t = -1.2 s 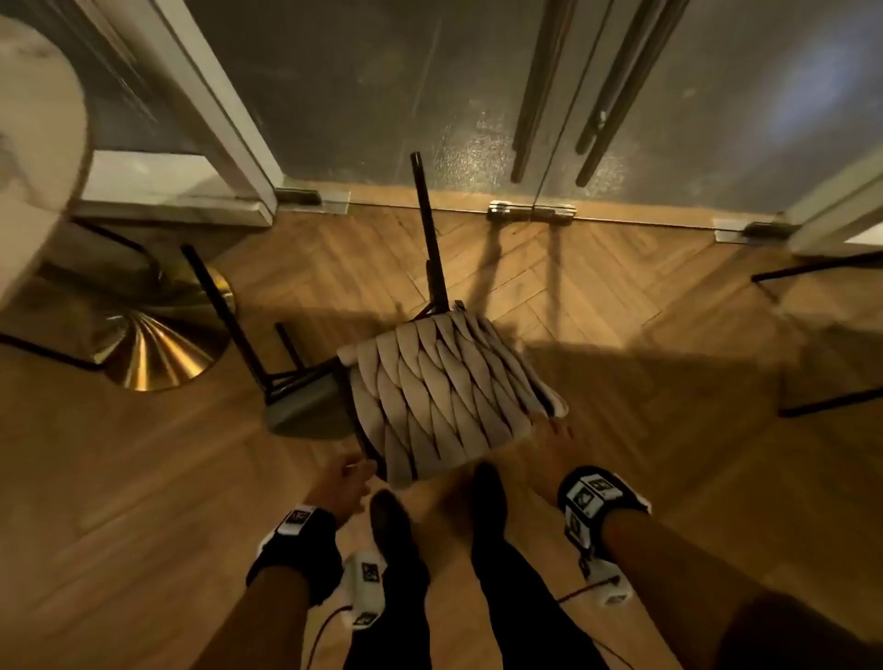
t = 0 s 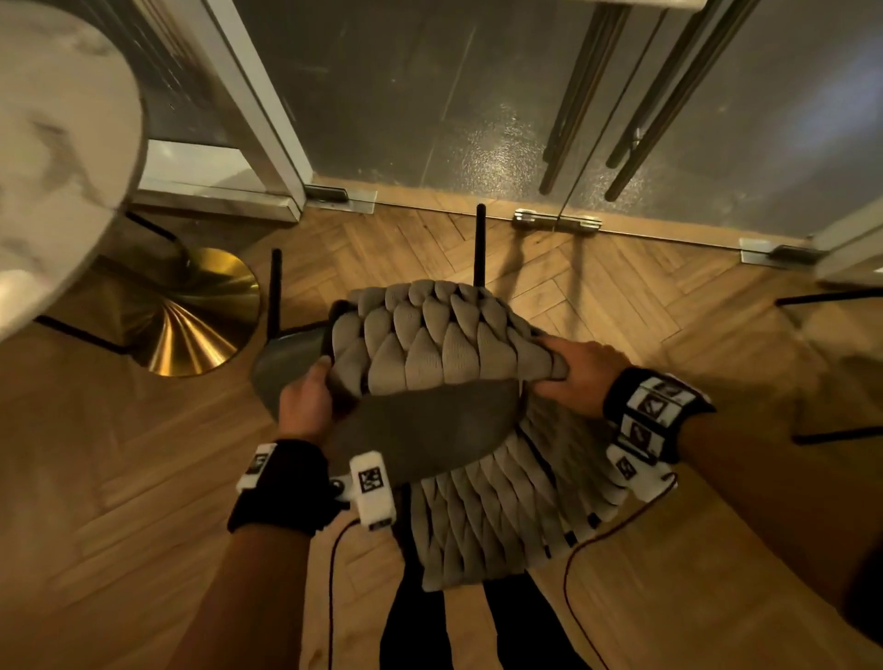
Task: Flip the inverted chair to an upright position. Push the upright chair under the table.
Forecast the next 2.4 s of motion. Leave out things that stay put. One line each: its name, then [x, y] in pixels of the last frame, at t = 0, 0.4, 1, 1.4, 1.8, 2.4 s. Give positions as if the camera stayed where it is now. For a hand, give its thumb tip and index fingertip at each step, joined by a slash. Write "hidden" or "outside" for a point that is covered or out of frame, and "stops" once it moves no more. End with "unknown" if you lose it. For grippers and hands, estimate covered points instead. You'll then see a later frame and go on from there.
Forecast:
gray woven-back chair: [441, 414] [441, 361] [435, 303] [417, 255] [425, 255] [417, 257]
left hand: [327, 359]/[336, 367] [390, 518]/[373, 518] [371, 445]/[395, 425] [382, 373]/[389, 375] [381, 354]/[385, 369] [412, 378]/[396, 354]
right hand: [532, 382]/[528, 340] [495, 245]/[509, 235] [555, 349]/[578, 342] [516, 311]/[515, 304] [520, 299]/[518, 294] [517, 323]/[539, 299]

